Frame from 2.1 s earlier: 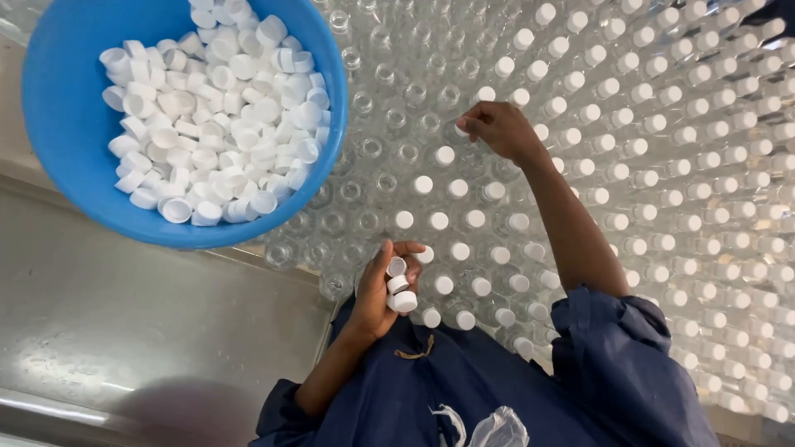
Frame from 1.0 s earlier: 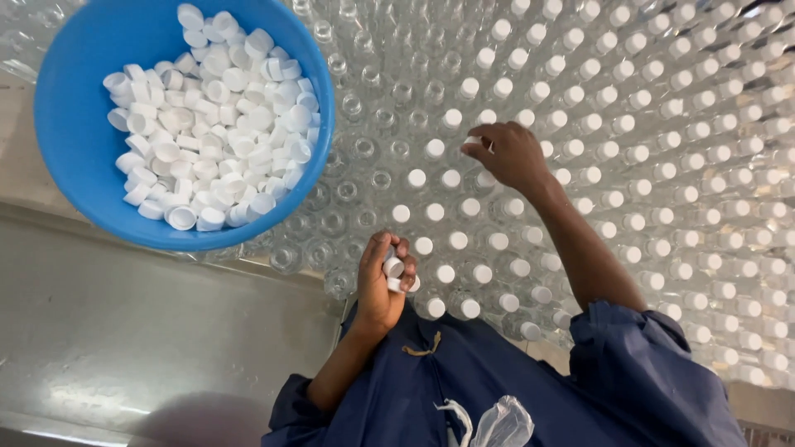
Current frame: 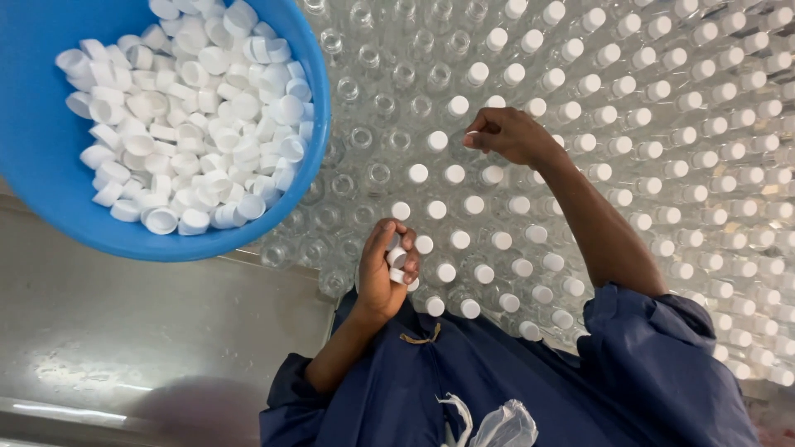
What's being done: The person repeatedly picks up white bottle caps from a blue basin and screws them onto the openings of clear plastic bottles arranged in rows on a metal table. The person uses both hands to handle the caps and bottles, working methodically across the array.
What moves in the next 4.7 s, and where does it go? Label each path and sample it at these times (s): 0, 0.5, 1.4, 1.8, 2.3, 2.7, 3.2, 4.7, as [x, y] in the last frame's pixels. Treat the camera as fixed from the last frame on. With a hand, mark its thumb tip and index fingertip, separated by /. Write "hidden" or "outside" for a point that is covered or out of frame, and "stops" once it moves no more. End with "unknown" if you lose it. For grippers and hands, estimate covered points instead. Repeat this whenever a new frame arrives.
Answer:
handful of white bottle caps: [396, 262] [402, 283] [418, 277] [412, 282] [389, 279] [390, 268] [398, 262] [381, 275]
white bottle cap: hidden hidden [420, 246] [447, 96] [443, 69] [438, 76] hidden [437, 72]
white bottle cap: hidden hidden hidden hidden hidden hidden [396, 238] [456, 36]
left hand: [389, 224]/[401, 229] [401, 255]/[409, 246] [409, 243]/[442, 237] [409, 248]/[433, 231] [380, 242]/[407, 228] [386, 229]/[409, 219] [384, 230]/[410, 216] [368, 225]/[387, 214]
right hand: [469, 141]/[470, 137] [463, 141]/[459, 131] [438, 250]/[430, 215] [444, 107]/[448, 85] [439, 52]/[442, 58] [433, 71]/[437, 72] [421, 102]/[418, 73] [448, 39]/[450, 39]

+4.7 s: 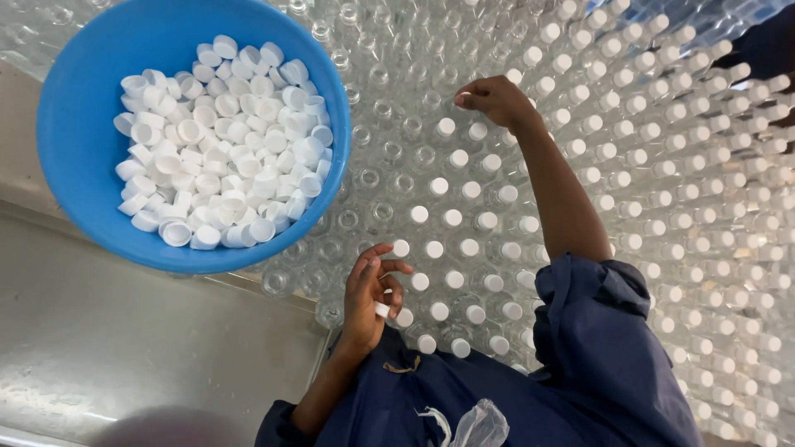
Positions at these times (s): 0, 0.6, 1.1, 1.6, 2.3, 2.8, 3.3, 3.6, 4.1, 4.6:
handful of white bottle caps: [383, 308] [381, 290] hidden hidden hidden hidden hidden hidden hidden hidden
white bottle cap: hidden hidden [395, 278] [479, 70] [479, 75] [482, 66] [483, 72] stops
handful of white bottle caps: hidden hidden hidden hidden hidden [276, 168] [248, 141] [249, 158] [207, 195] [216, 238]
white bottle cap: hidden hidden hidden hidden hidden hidden hidden hidden [315, 234] [518, 51]
left hand: [375, 258]/[392, 249] [359, 250]/[377, 245] [355, 256]/[377, 238] [349, 273]/[364, 258] [264, 166]/[246, 131] [270, 185]/[289, 150] [258, 153]/[261, 126] [243, 116]/[241, 85] [145, 178]/[163, 173] [221, 225]/[189, 208]
right hand: [456, 99]/[457, 99] [458, 98]/[460, 97] [390, 299]/[380, 267] [472, 76]/[476, 62] [477, 72]/[481, 77] [474, 60]/[482, 65] [481, 105]/[483, 94] [369, 179]/[368, 149] [302, 204]/[289, 175] [522, 45]/[512, 45]

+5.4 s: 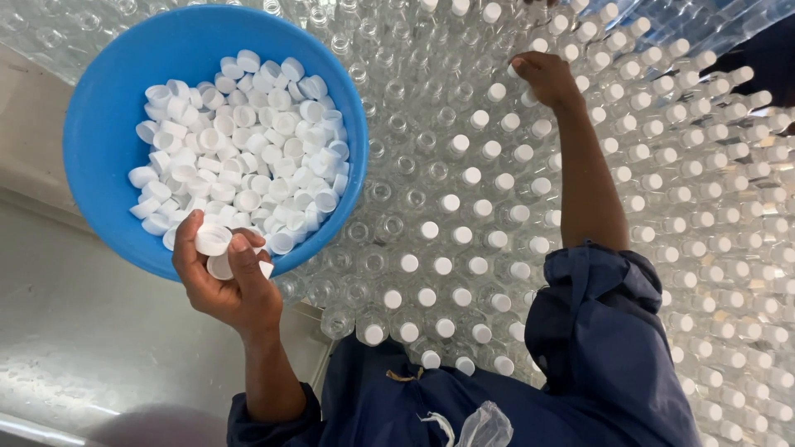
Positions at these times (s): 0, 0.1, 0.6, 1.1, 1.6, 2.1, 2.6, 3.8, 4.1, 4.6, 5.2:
handful of white bottle caps: [224, 251] [223, 252] [300, 305] [394, 340] [299, 357] [328, 348] [362, 370] [340, 397] [323, 395] [325, 393] [317, 383]
white bottle cap: [515, 67] [515, 69] [523, 68] [479, 110] hidden hidden hidden hidden hidden hidden hidden
white bottle cap: hidden hidden [288, 287] [383, 324] [380, 266] [382, 262] [376, 267] hidden hidden hidden hidden
white bottle cap: hidden hidden hidden hidden hidden hidden [349, 340] [368, 285] [369, 283] [363, 289] [363, 289]
white bottle cap: hidden hidden hidden hidden hidden hidden hidden hidden hidden [329, 377] [402, 219]
left hand: [232, 239]/[203, 220] [231, 239]/[200, 220] [296, 303]/[310, 258] [413, 308]/[412, 311] [292, 323]/[300, 305] [308, 311]/[325, 294] [351, 339]/[349, 301] [318, 364]/[307, 337] [296, 362]/[315, 334] [315, 358]/[316, 343] [304, 356]/[302, 345]
right hand: [515, 60]/[512, 61] [510, 65]/[511, 66] [537, 69]/[526, 69] [402, 336]/[387, 313] [380, 272]/[375, 255] [383, 261]/[382, 254] [347, 346]/[337, 330] [367, 298]/[367, 277] [366, 298]/[368, 274] [330, 393]/[315, 368] [410, 212]/[397, 207]

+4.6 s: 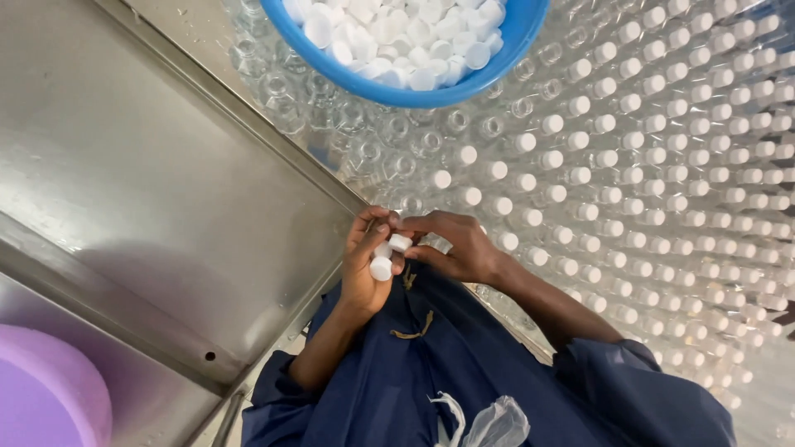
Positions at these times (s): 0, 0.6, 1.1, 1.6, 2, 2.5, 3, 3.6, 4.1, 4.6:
handful of white bottle caps: [383, 261] [369, 254] [368, 248] [384, 240] [392, 245] [399, 210] [399, 207] [402, 207] hidden hidden
white bottle cap: [400, 242] [496, 123] [493, 124] [492, 127] [493, 130] [493, 130] [493, 130] [493, 130] [493, 130] hidden
white bottle cap: hidden hidden hidden hidden hidden [411, 206] [406, 203] [409, 201] [402, 214] [403, 159]
left hand: [384, 225]/[384, 212] [362, 224]/[364, 214] [365, 217]/[362, 209] [377, 207]/[381, 198] [384, 212]/[385, 207] [405, 206]/[398, 189] [419, 201]/[419, 189] [412, 204]/[399, 186] [388, 203]/[370, 178] [376, 40]/outside
right hand: [404, 254]/[399, 224] [508, 117]/[493, 110] [496, 116]/[483, 113] [492, 121]/[489, 125] [412, 266]/[403, 227] [412, 217]/[408, 192] [416, 216]/[411, 192] [412, 216]/[408, 186] [400, 230]/[405, 203] [400, 157]/[392, 145]

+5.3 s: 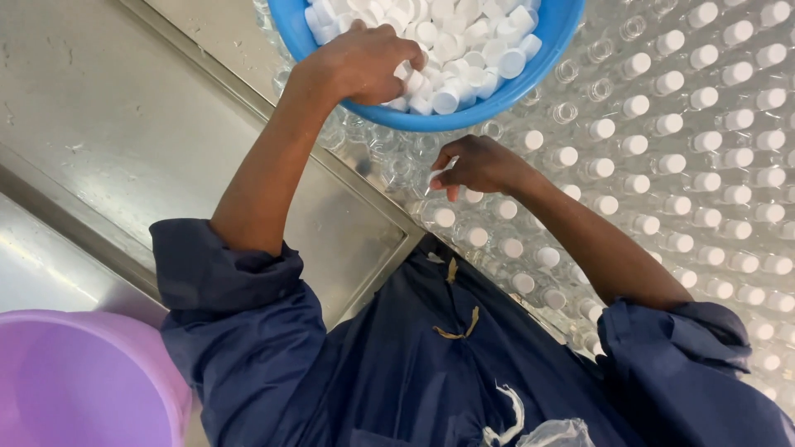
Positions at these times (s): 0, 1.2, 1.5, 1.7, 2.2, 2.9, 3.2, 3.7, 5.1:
handful of white bottle caps: [405, 75] [417, 142] [388, 224] [409, 236] [409, 237] [408, 238] [407, 239] [378, 188] hidden
white bottle cap: hidden [483, 125] [489, 161] [468, 153] [469, 157] [465, 158] [471, 161] stops
white bottle cap: hidden hidden hidden hidden hidden hidden [413, 219] [412, 174] [404, 164]
left hand: [396, 81]/[419, 66] [401, 39]/[415, 25] [385, 182]/[393, 177] [414, 202]/[427, 192] [444, 178]/[443, 170] [445, 176]/[448, 172] [391, 188]/[414, 171] [386, 187]/[376, 171] [407, 162]/[407, 152]
right hand: [429, 181]/[436, 179] [472, 137]/[485, 94] [481, 164]/[485, 150] [462, 153]/[467, 142] [465, 153]/[462, 149] [464, 155]/[463, 154] [433, 221]/[426, 191] [407, 187]/[409, 155] [408, 178]/[417, 160]

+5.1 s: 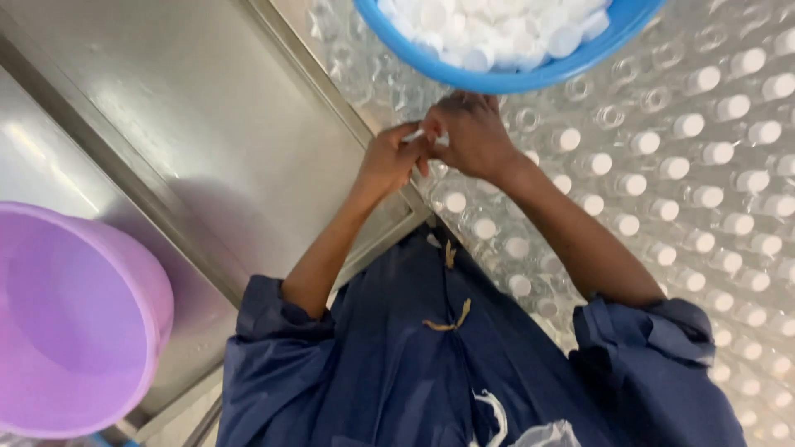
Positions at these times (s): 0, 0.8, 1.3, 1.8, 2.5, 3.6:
handful of white bottle caps: hidden [415, 234] [399, 208] [391, 181] hidden hidden
white bottle cap: hidden [435, 199] [531, 126] [528, 128] hidden hidden
white bottle cap: hidden hidden hidden hidden [467, 133] [467, 116]
left hand: [426, 134]/[429, 124] [400, 189]/[424, 200] [404, 171]/[414, 176] [393, 149]/[395, 143] [418, 195]/[393, 156] [466, 130]/[459, 111]
right hand: [424, 151]/[438, 134] [428, 215]/[437, 186] [527, 132]/[529, 113] [522, 124]/[527, 125] [463, 148]/[468, 120] [457, 109]/[470, 101]

